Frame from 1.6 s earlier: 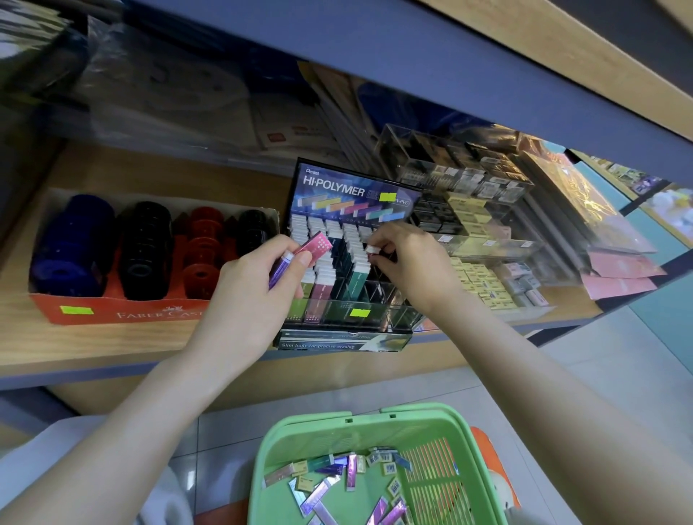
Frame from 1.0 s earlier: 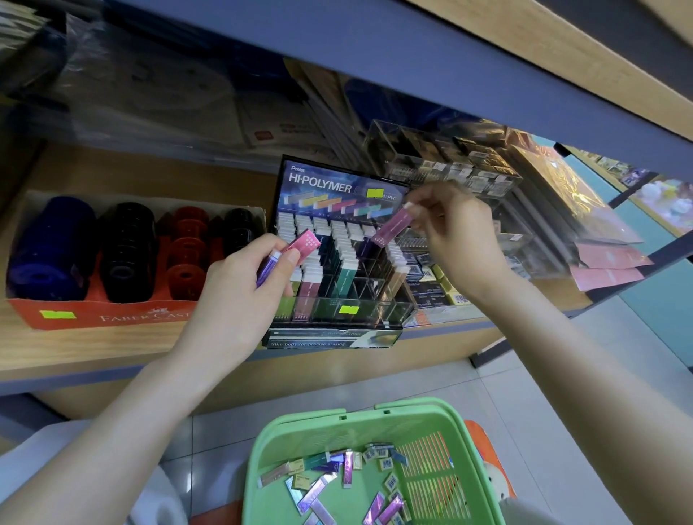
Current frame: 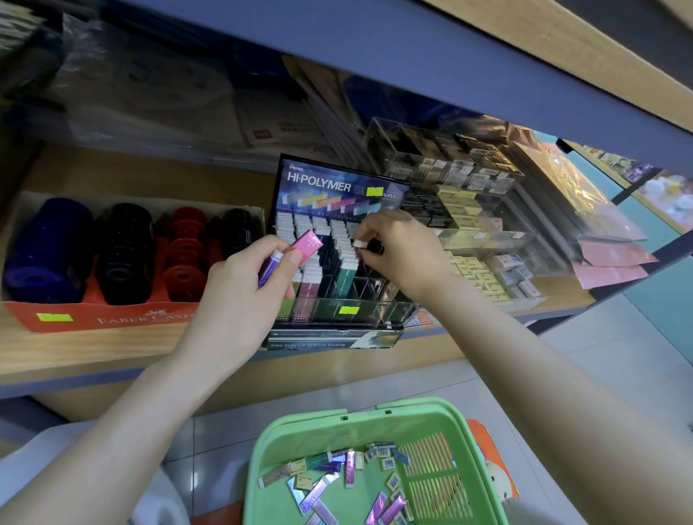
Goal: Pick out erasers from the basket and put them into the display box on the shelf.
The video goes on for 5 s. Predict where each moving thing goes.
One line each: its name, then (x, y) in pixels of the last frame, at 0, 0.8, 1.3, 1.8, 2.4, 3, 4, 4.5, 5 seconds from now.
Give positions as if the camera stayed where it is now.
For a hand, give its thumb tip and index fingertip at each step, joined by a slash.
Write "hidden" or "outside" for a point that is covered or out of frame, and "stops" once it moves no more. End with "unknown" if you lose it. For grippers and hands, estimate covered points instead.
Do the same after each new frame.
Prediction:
pink slim eraser: (305, 247) (339, 282) (378, 239) (368, 252) (360, 254) hidden (359, 255) stops
purple slim eraser: (270, 267) (300, 282) (296, 258) (288, 252) (282, 248) (360, 292) (376, 232) (385, 236) (376, 254)
left hand: (297, 248)/(301, 272) (348, 284)/(336, 284) (308, 244)/(314, 246) (302, 240)/(310, 241) (286, 246)/(291, 236) (366, 291)/(378, 275) (316, 282)/(321, 265) (316, 283)/(320, 264) (327, 412)/(326, 401)
right hand: (360, 245)/(357, 232) (330, 309)/(338, 304) (381, 234)/(385, 240) (367, 251)/(366, 243) (374, 250)/(358, 236) (366, 309)/(368, 306) (384, 224)/(384, 217) (373, 230)/(367, 225) (428, 360)/(427, 353)

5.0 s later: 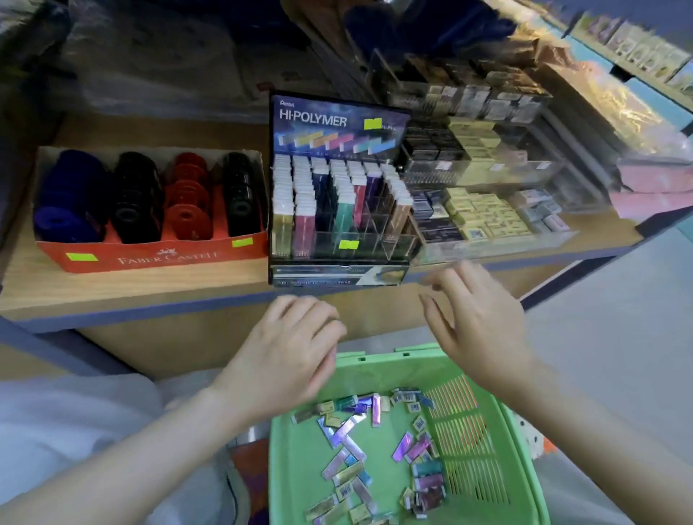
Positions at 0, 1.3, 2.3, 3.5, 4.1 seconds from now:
gold slim eraser: hidden hidden (298, 399) (261, 375) (260, 380)
left hand: (330, 340)/(331, 332) (315, 375)/(313, 355) (320, 390)/(323, 384) (276, 364)/(289, 365) (275, 369)/(288, 373)
right hand: (428, 289)/(430, 286) (335, 506)/(331, 484) (305, 451)/(298, 400) (345, 400)/(348, 411) (365, 395)/(361, 400)

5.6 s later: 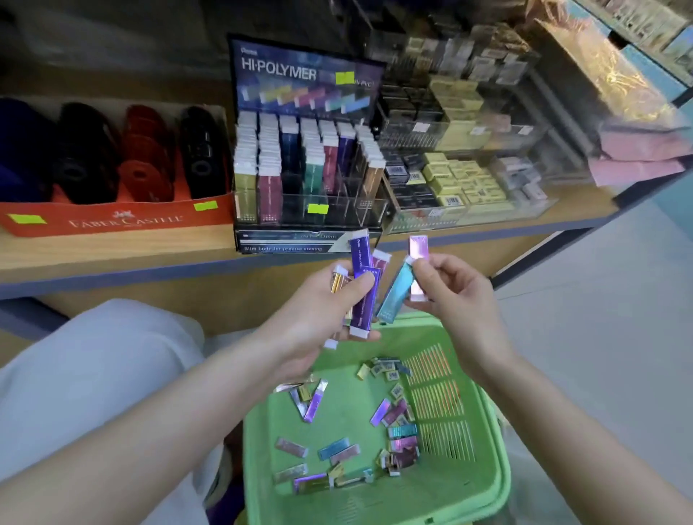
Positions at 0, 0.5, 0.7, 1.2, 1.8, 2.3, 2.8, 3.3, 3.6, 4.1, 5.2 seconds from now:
pink slim eraser: (419, 266) (354, 222) (392, 164) (339, 137) (328, 146) hidden hidden hidden hidden hidden hidden
pink slim eraser: (379, 263) (345, 221) (330, 203) (298, 182) (290, 177) (334, 182) (348, 198) (336, 213) (347, 134) (336, 169) (323, 152)
purple slim eraser: (361, 252) (315, 216) (308, 193) (274, 171) (267, 167) (317, 164) (342, 148) (305, 212) (298, 210) (298, 209) (348, 171)
teal slim eraser: (396, 291) (325, 264) (311, 242) (269, 217) (266, 210) (294, 231) (267, 208) (251, 218) (251, 217) (251, 216) (265, 215)
purple slim eraser: (364, 303) (320, 269) (314, 251) (281, 232) (274, 224) (296, 239) (275, 220) (256, 207) (253, 201) (254, 198) (259, 198)
gold slim eraser: (338, 281) (291, 246) (283, 227) (249, 207) (241, 201) (271, 214) (249, 202) (238, 197) stops
rose-gold slim eraser: hidden (302, 252) (294, 232) (261, 213) (254, 204) (264, 272) hidden hidden hidden hidden hidden
left hand: (376, 274)/(387, 273) (345, 245)/(345, 240) (335, 224)/(334, 220) (304, 203)/(301, 194) (294, 195)/(294, 188) (325, 213)/(334, 212) (299, 190)/(308, 196) (300, 187)/(296, 184) (296, 186)/(287, 185) (295, 183)/(287, 182) (294, 178)/(297, 182)
right hand: (408, 263)/(402, 270) (346, 228)/(343, 231) (393, 164)/(377, 156) (338, 150)/(337, 132) (335, 117)/(334, 122) (323, 155)/(324, 179) (343, 135)/(345, 150) (316, 183)/(321, 183) (353, 122)/(361, 113) (337, 158)/(336, 147) (343, 173)/(348, 164)

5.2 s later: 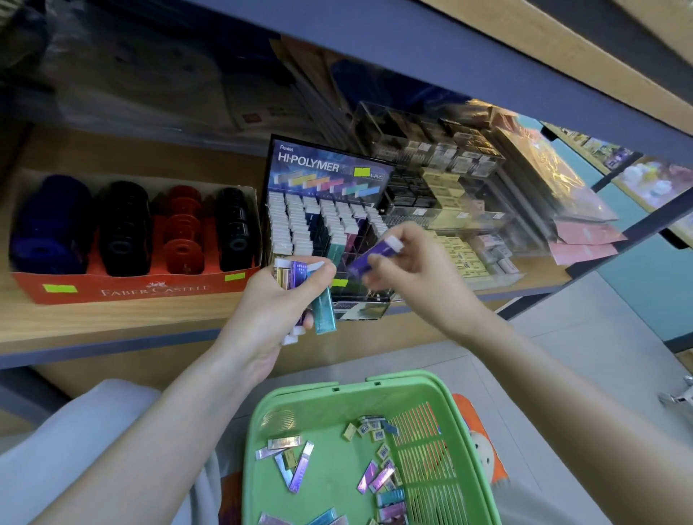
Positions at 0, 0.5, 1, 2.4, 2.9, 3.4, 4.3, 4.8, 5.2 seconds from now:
purple slim eraser: (375, 257) (378, 202) (363, 210) (362, 227) hidden hidden hidden hidden hidden
teal slim eraser: (323, 304) (326, 301) (325, 296) (341, 302) (347, 248) (339, 255) stops
purple slim eraser: (298, 278) (297, 278) (291, 288) (300, 284) (280, 313) (273, 314) (319, 286) (377, 259) (389, 225)
gold slim eraser: (281, 275) (284, 273) (278, 267) (287, 275) (270, 272) (252, 268) (228, 279) (258, 289) (281, 296)
rose-gold slim eraser: hidden hidden hidden hidden hidden hidden (263, 321) (283, 344) (288, 326)
left hand: (331, 263)/(333, 265) (329, 260)/(328, 265) (319, 256)/(322, 260) (338, 268)/(334, 272) (302, 248)/(305, 276) (291, 241)/(294, 265) (244, 248)/(271, 270) (295, 324)/(304, 312) (307, 295)/(326, 295)
right hand: (369, 257)/(377, 252) (385, 188)/(386, 187) (368, 207)/(367, 196) (336, 305)/(341, 295) (357, 235)/(360, 236) (344, 249)/(349, 241) (313, 312)/(316, 321) (366, 279)/(376, 269) (391, 215)/(390, 211)

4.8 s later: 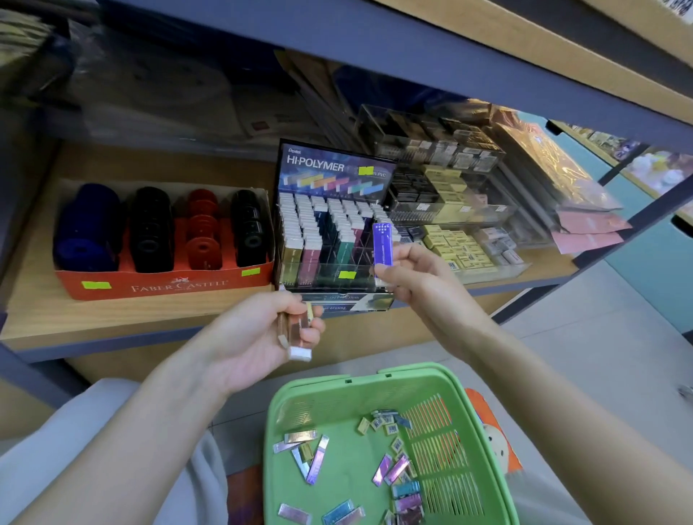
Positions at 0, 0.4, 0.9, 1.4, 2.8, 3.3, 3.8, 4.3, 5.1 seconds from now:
purple slim eraser: (382, 250) (393, 219) (375, 211) (367, 220) (365, 221) (365, 221) (365, 221) hidden hidden
gold slim eraser: (274, 280) (294, 286) (303, 278) (310, 271) (347, 262) (408, 234) (410, 247) (390, 250) (388, 245)
rose-gold slim eraser: (298, 330) (302, 314) (306, 308) (314, 299) (322, 294) (316, 286) (327, 286) (335, 280) (372, 289)
small yellow eraser: (309, 313) (312, 320) hidden hidden hidden hidden hidden (318, 279) (338, 288)
left hand: (308, 312)/(316, 301) (318, 284)/(336, 285) (314, 290)/(328, 296) (322, 279)/(328, 278) (328, 275)/(345, 273) (317, 264)/(336, 265) (328, 266)/(346, 269) (335, 286)/(348, 262) (352, 288)/(364, 276)
right hand: (373, 269)/(382, 259) (394, 209)/(394, 205) (382, 210)/(381, 201) (367, 217)/(365, 213) (359, 276)/(356, 275) (396, 236)/(394, 236) (417, 241)/(420, 239) (393, 243)/(397, 230) (372, 299)/(378, 294)

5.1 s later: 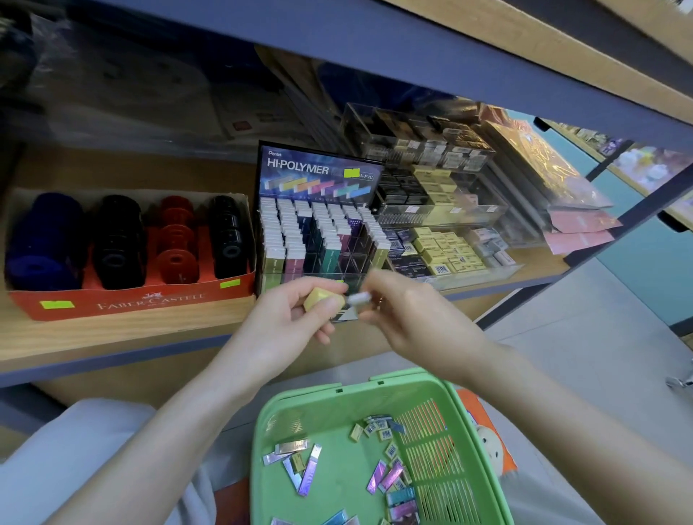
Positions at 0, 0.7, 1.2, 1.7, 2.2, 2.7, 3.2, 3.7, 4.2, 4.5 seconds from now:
rose-gold slim eraser: (360, 300) (385, 257) (381, 262) (381, 262) (381, 262) (381, 262) (381, 262) (381, 262) hidden hidden
small yellow eraser: (323, 301) (321, 291) (339, 299) (487, 322) (480, 240) (461, 247) hidden hidden hidden hidden
left hand: (338, 300)/(350, 287) (324, 292)/(332, 276) (337, 301)/(335, 288) (465, 316)/(475, 299) (453, 270)/(453, 246) (454, 269)/(451, 246) (440, 310)/(457, 294) (342, 399)/(343, 375) (331, 408)/(333, 383) (327, 418)/(333, 399)
right hand: (359, 311)/(366, 305) (388, 251)/(390, 244) (365, 276)/(353, 294) (491, 332)/(473, 320) (478, 246)/(478, 232) (458, 249)/(455, 238) (488, 277)/(482, 271) (377, 469)/(365, 448) outside/(332, 523) outside

